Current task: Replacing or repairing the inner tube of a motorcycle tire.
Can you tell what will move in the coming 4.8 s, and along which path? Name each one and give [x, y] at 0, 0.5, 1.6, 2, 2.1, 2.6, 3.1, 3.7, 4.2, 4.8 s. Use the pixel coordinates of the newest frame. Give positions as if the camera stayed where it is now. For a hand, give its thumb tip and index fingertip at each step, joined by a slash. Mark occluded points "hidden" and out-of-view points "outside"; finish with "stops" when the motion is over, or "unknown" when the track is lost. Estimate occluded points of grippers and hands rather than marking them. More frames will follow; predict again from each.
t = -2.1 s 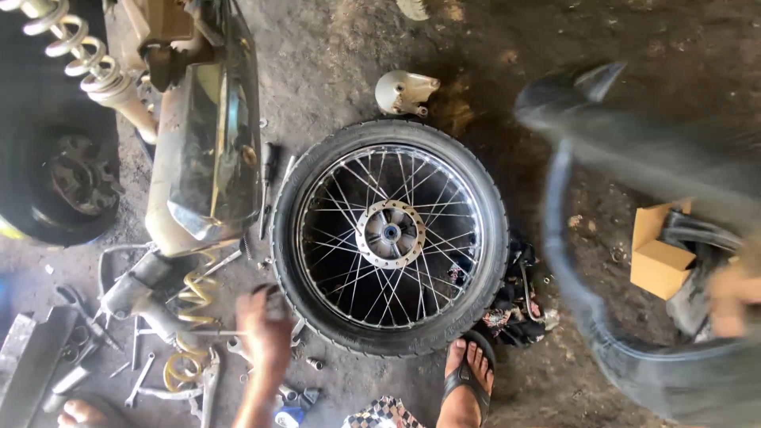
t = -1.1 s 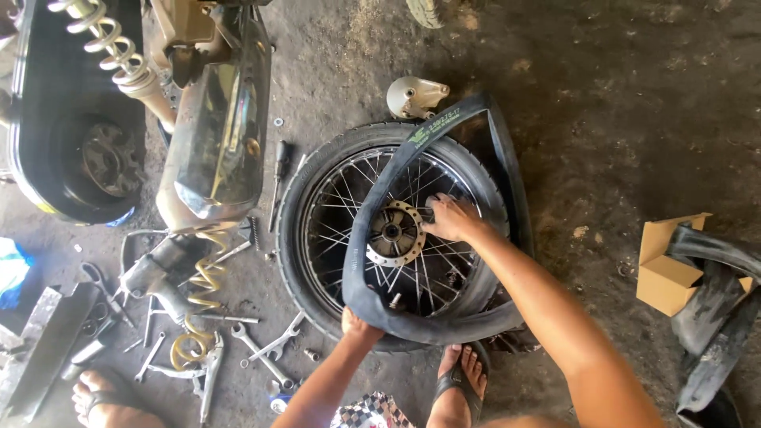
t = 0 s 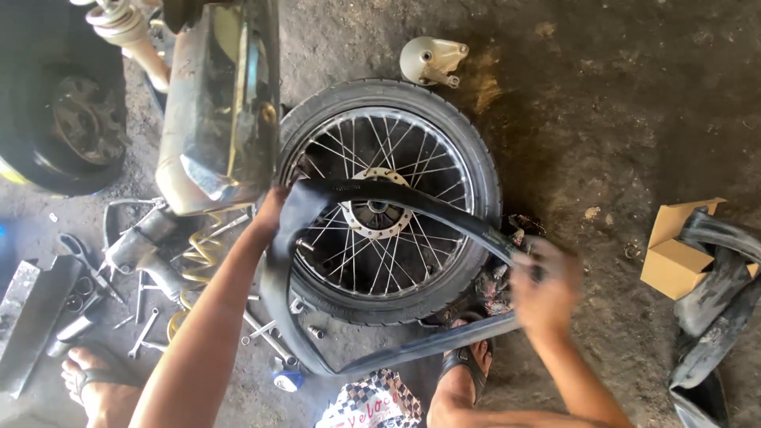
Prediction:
black rubber inner tube: [404, 197] [416, 226] [467, 165] [472, 119] [460, 123] [494, 165] [494, 164] [487, 171] [485, 175] [489, 177]
spoked motorcycle wheel with tire: [377, 204] [374, 217] [374, 217] [374, 217] [374, 217] [378, 222] [376, 221] [371, 225] stops
left hand: [290, 188]/[299, 189] [273, 253]/[301, 228] [298, 251]/[258, 228] [297, 273]/[259, 257] [337, 297]/[324, 284] [434, 338]/[419, 296] [424, 340]/[417, 300] [412, 355]/[399, 303] [400, 361]/[386, 296] [400, 364]/[386, 325]
right hand: [508, 264]/[517, 253] [575, 281]/[578, 267] [482, 249]/[512, 219] [491, 161]/[515, 122] [467, 172]/[486, 130] [424, 278]/[418, 260] [422, 278]/[417, 267] [423, 281]/[413, 278] [415, 293]/[402, 279] [437, 360]/[410, 305]

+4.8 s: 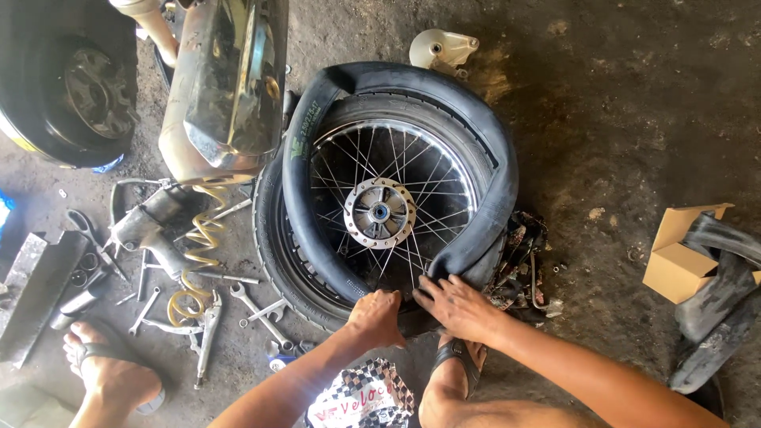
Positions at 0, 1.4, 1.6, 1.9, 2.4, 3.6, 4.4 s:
black rubber inner tube: [502, 164] [494, 163] [493, 161] [491, 160] [494, 169] [471, 141] [465, 151]
spoked motorcycle wheel with tire: [379, 213] [377, 211] [375, 209] [373, 207] [374, 212] [356, 187] [356, 192]
left hand: [404, 346]/[392, 308] [365, 335]/[379, 306] [359, 325]/[374, 288] [353, 327]/[373, 295] [353, 336]/[365, 303] [398, 313]/[388, 273] [394, 316]/[382, 284]
right hand: [441, 344]/[417, 289] [436, 329]/[415, 299] [429, 331]/[410, 295] [411, 338]/[401, 286] [384, 346]/[385, 308] [429, 219]/[428, 207] [395, 268]/[398, 261]

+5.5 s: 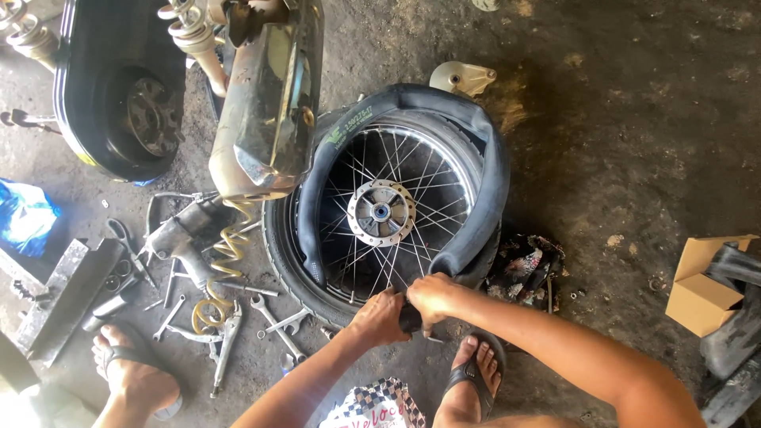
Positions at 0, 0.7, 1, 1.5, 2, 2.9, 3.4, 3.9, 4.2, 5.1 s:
black rubber inner tube: [496, 178] [499, 170] [499, 163] [497, 160] [494, 157] [481, 166] [479, 167] [491, 167] [491, 159] [494, 160]
spoked motorcycle wheel with tire: [380, 213] [386, 206] [392, 201] [391, 200] [389, 198] [380, 207] [380, 218] [387, 210] stops
left hand: [408, 342]/[398, 305] [394, 326]/[392, 304] [389, 329]/[383, 289] [376, 327]/[375, 292] [371, 330]/[375, 293] [299, 300]/[317, 274] [302, 289]/[314, 276] [300, 294]/[320, 270] [355, 328]/[364, 292] [377, 333]/[377, 294]
right hand: [431, 340]/[423, 297] [422, 326]/[410, 292] [450, 313]/[434, 285] [405, 330]/[404, 286] [406, 331]/[428, 294] [329, 247]/[337, 235] [322, 272]/[327, 257] [341, 274]/[337, 264] [403, 308]/[402, 288] [397, 299]/[403, 291]

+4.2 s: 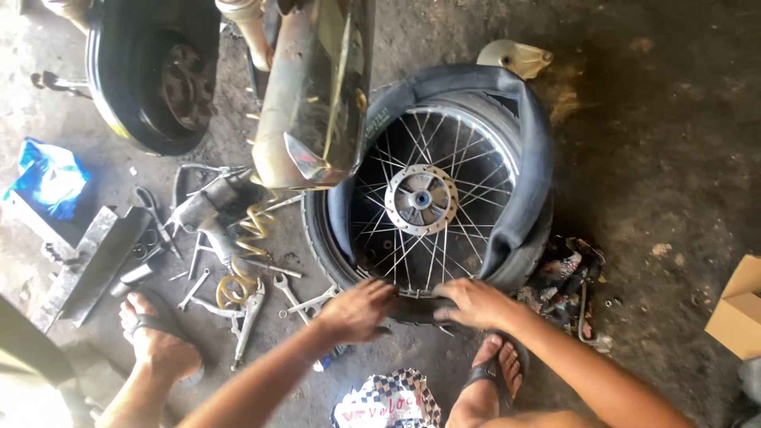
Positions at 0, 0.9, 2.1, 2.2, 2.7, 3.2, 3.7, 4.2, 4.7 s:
spoked motorcycle wheel with tire: [421, 199] [422, 204] [424, 202] [427, 201] [425, 204] [427, 209] [425, 209] [426, 217] [422, 222]
left hand: [385, 329]/[395, 293] [409, 335]/[409, 296] [418, 337]/[413, 298] [422, 335]/[417, 294] [423, 335]/[422, 301] [422, 341]/[423, 308] [419, 341]/[423, 311] [419, 348]/[419, 318] [424, 350]/[423, 322]
right hand: [436, 311]/[435, 290] [429, 301]/[435, 293] [431, 300]/[422, 290] [437, 298]/[423, 289] [440, 300]/[419, 285] [443, 306]/[417, 292] [440, 304]/[419, 291] [440, 311]/[415, 298] [428, 306]/[409, 302]

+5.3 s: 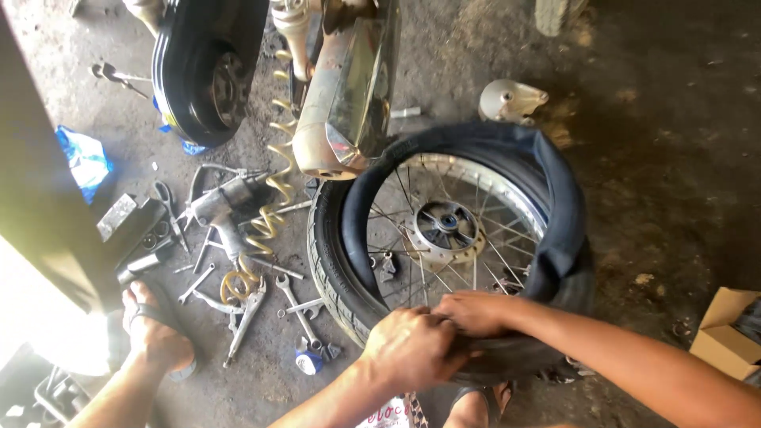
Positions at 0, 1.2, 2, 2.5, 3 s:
black rubber inner tube: [566, 202] hidden hidden [553, 168] [630, 227]
spoked motorcycle wheel with tire: [447, 235] [612, 181] [571, 203] [537, 233] [506, 227]
left hand: [473, 356]/[436, 347] [559, 219]/[556, 205] [592, 263]/[570, 98] [488, 163]/[493, 145] [378, 184]/[415, 185]
right hand: [447, 322]/[442, 324] [667, 190]/[648, 190] [540, 219]/[524, 206] [499, 254]/[490, 227] [436, 262]/[433, 246]

